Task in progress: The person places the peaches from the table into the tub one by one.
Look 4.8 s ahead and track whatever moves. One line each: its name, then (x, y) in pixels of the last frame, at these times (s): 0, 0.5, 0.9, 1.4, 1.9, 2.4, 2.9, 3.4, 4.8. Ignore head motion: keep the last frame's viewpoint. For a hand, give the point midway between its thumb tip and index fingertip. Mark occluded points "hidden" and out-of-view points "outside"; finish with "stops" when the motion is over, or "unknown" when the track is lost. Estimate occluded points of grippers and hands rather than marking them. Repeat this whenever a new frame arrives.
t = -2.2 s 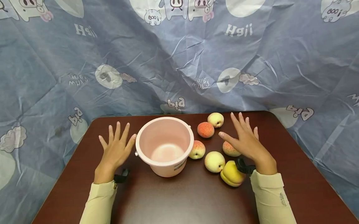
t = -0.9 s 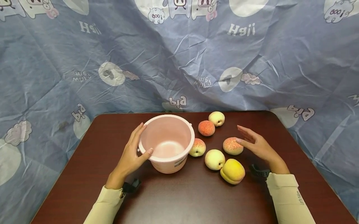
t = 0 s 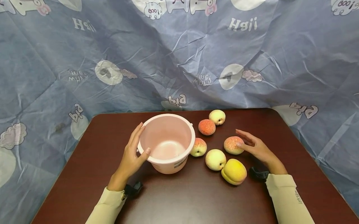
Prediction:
speckled red-orange peach: (234, 145) (234, 145) (234, 145) (234, 145) (234, 145) (236, 144) (237, 141) (236, 138) (226, 134)
right hand: (242, 138) (241, 141) (241, 143) (240, 145) (239, 144) (241, 142) (243, 140) (242, 136) (231, 132)

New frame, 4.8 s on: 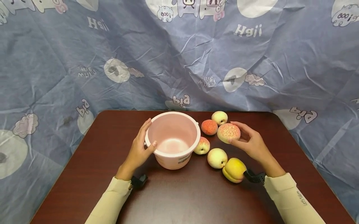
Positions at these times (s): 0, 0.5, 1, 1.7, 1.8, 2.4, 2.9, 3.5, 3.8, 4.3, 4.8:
speckled red-orange peach: (229, 133) (225, 131) (220, 127) (210, 120) (207, 119) (195, 118) (184, 117) (175, 118) (171, 118) (170, 120) (170, 122)
right hand: (234, 131) (231, 129) (227, 126) (215, 118) (213, 118) (200, 117) (190, 116) (180, 117) (175, 116) (174, 118) (173, 121)

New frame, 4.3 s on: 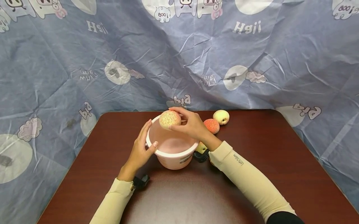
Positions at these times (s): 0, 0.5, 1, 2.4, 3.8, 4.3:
speckled red-orange peach: (170, 120) (170, 122) (169, 132) (177, 145) stops

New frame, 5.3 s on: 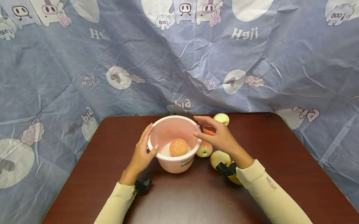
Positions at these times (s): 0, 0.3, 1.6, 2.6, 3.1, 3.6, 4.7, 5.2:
right hand: (199, 126) (206, 129) (229, 147) (235, 157) (238, 161) (239, 165) (237, 166) (237, 167)

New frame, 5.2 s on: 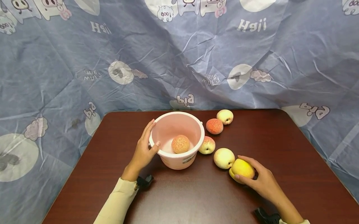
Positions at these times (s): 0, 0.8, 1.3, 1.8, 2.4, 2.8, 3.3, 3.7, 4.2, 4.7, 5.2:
large yellow peach: (242, 170) (244, 171) (246, 167) (242, 160) (240, 154) (238, 149) (234, 142) (230, 138) (223, 135) (211, 128) (197, 123)
right hand: (241, 166) (244, 166) (246, 162) (244, 156) (244, 149) (241, 145) (236, 138) (232, 135) (224, 130) (212, 124) (199, 119)

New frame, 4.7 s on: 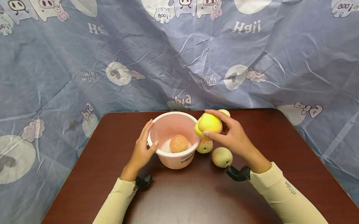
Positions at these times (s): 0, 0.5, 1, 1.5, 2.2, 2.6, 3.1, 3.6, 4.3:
large yellow peach: (208, 126) (195, 123) (187, 122) (180, 123) (172, 126) (171, 128) (171, 131) (170, 136) (169, 149)
right hand: (209, 123) (196, 118) (188, 117) (180, 119) (171, 121) (170, 125) (168, 129) (168, 136) (166, 133)

